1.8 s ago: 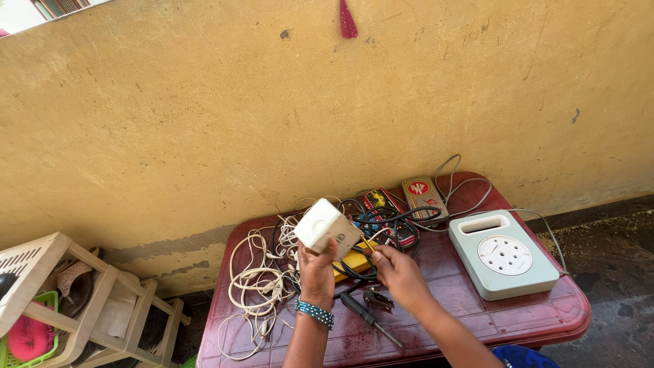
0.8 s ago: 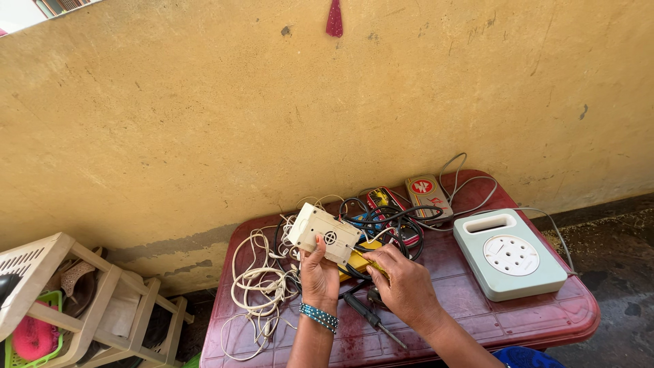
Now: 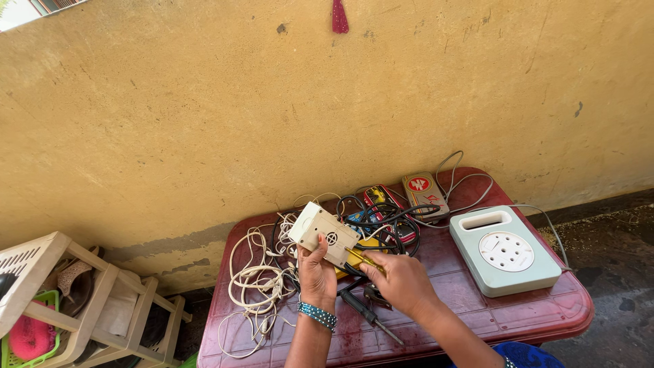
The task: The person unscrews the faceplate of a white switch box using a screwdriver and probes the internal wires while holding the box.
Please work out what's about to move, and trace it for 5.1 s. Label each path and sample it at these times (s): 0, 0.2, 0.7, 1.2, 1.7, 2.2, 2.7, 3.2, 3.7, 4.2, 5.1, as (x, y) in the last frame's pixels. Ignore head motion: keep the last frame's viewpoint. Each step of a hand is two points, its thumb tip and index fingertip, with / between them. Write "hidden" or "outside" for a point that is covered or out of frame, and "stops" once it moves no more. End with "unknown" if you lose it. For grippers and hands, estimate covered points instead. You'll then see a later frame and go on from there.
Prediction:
white switch box: (324, 233) (319, 232) (310, 226) (313, 227) (311, 226) (313, 228) (353, 196) (344, 195) (326, 211) (333, 213) (342, 217)
yellow tester screwdriver: (368, 262) (366, 263) (362, 265) (355, 267) (356, 269) (356, 269) (385, 229) (388, 225) (367, 232) (376, 243) (375, 236)
left hand: (323, 236)/(311, 222) (314, 234)/(306, 222) (301, 229)/(298, 214) (312, 232)/(302, 218) (305, 231)/(298, 217) (308, 233)/(301, 219) (361, 210)/(352, 192) (343, 205)/(338, 189) (321, 221)/(320, 204) (329, 221)/(326, 205) (332, 227)/(337, 210)
right hand: (364, 266)/(366, 255) (362, 268)/(363, 253) (365, 275)/(359, 256) (364, 276)/(359, 259) (365, 279)/(362, 260) (363, 279)/(360, 260) (398, 243)/(386, 226) (382, 230)/(387, 209) (378, 244)/(370, 227) (379, 256)/(379, 238) (386, 253)/(382, 234)

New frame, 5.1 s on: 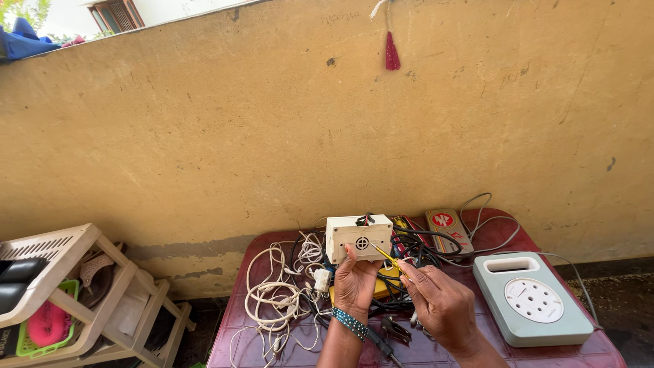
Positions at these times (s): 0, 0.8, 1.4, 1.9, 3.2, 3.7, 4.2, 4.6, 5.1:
yellow tester screwdriver: (393, 262) (390, 266) (381, 270) (381, 267) (381, 273) (379, 271) (383, 274) (373, 282) (385, 272)
right hand: (403, 281)/(401, 261) (393, 280)/(392, 259) (387, 287)/(385, 269) (386, 284)/(383, 265) (379, 285)/(375, 268) (380, 290)/(376, 275) (381, 286)/(375, 270) (374, 302)/(370, 285) (383, 284)/(379, 271)

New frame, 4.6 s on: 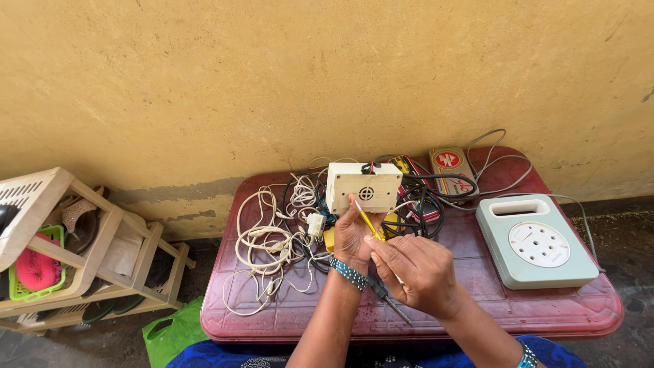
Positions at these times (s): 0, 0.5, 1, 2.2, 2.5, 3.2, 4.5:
white switch box: (364, 188) (369, 191) (370, 193) (373, 191) (380, 194) (355, 191) (376, 193)
yellow tester screwdriver: (376, 234) (390, 223) (403, 227) (384, 223) (388, 225) (396, 232) (419, 208)
left hand: (354, 201)/(358, 193) (358, 201)/(365, 186) (367, 205)/(364, 187) (370, 206)/(370, 193) (375, 212)/(372, 199) (358, 199)/(354, 183) (392, 210)/(376, 188)
right hand: (376, 255)/(372, 238) (387, 236)/(383, 222) (398, 229)/(390, 214) (386, 237)/(382, 220) (386, 237)/(382, 219) (399, 239)/(392, 225) (435, 205)/(416, 201)

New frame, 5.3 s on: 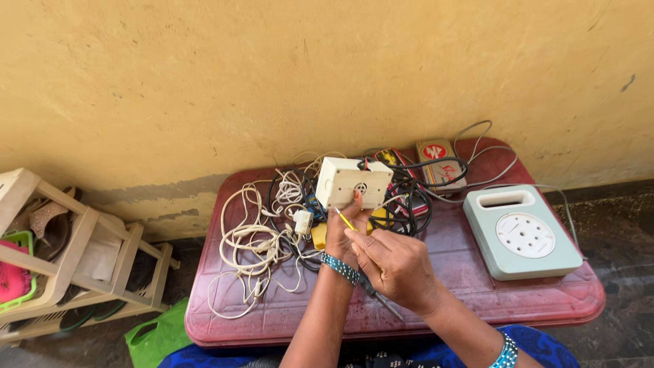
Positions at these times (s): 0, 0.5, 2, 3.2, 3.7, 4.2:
white switch box: (354, 184) (365, 192) (332, 186) (308, 181) (368, 199) (378, 204)
yellow tester screwdriver: (355, 230) (359, 237) (395, 221) (412, 193) (419, 219) (419, 204)
left hand: (360, 192)/(353, 178) (372, 203)/(363, 190) (331, 191)/(329, 176) (310, 190)/(301, 172) (361, 214)/(363, 182) (366, 222)/(384, 191)
right hand: (356, 249)/(350, 229) (358, 251)/(352, 233) (389, 217)/(380, 208) (406, 214)/(412, 185) (409, 223)/(401, 217) (405, 210)/(402, 200)

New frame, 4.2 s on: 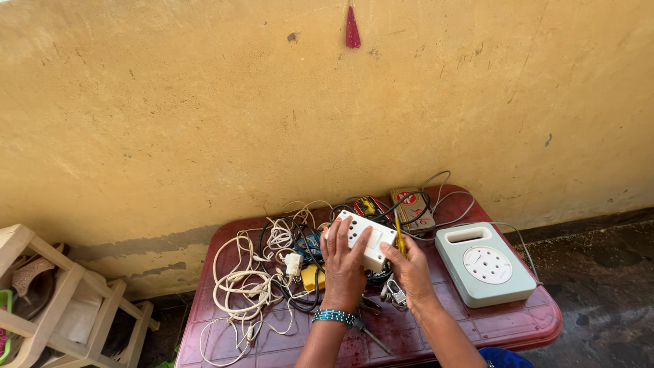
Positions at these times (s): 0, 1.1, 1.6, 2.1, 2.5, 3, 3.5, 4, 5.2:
white switch box: (364, 240) (338, 229) (340, 235) stops
yellow tester screwdriver: (400, 238) (410, 225) (388, 237) (388, 237) (396, 239) (395, 242) (397, 239) (395, 238) (392, 247)
left hand: (355, 257)/(368, 227) (333, 245)/(319, 227) (334, 248)/(322, 232) (344, 252)/(326, 232) (349, 254)/(330, 232) (333, 244)/(325, 231) (325, 241)/(324, 235) (327, 242)/(323, 235) (335, 246)/(323, 232)
right hand: (387, 244)/(385, 236) (411, 241)/(411, 214) (389, 245)/(388, 232) (389, 243)/(388, 230) (405, 240)/(399, 235) (391, 248)/(396, 234) (395, 245)/(396, 230) (397, 246)/(395, 231) (399, 244)/(381, 246)

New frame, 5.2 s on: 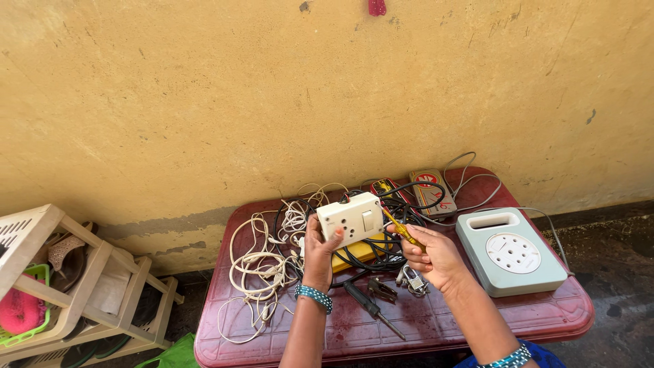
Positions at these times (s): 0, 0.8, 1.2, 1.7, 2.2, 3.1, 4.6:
left hand: (344, 229)/(332, 214) (337, 226)/(331, 217) (341, 229)/(335, 219) (343, 229)/(336, 219) (349, 233)/(336, 221) (347, 232)/(334, 219) (354, 245)/(336, 221)
right hand: (411, 228)/(391, 229) (415, 230)/(410, 214) (415, 228)/(406, 215) (412, 231)/(400, 220) (401, 232)/(402, 219) (398, 236)/(401, 221) (396, 240)/(396, 227)

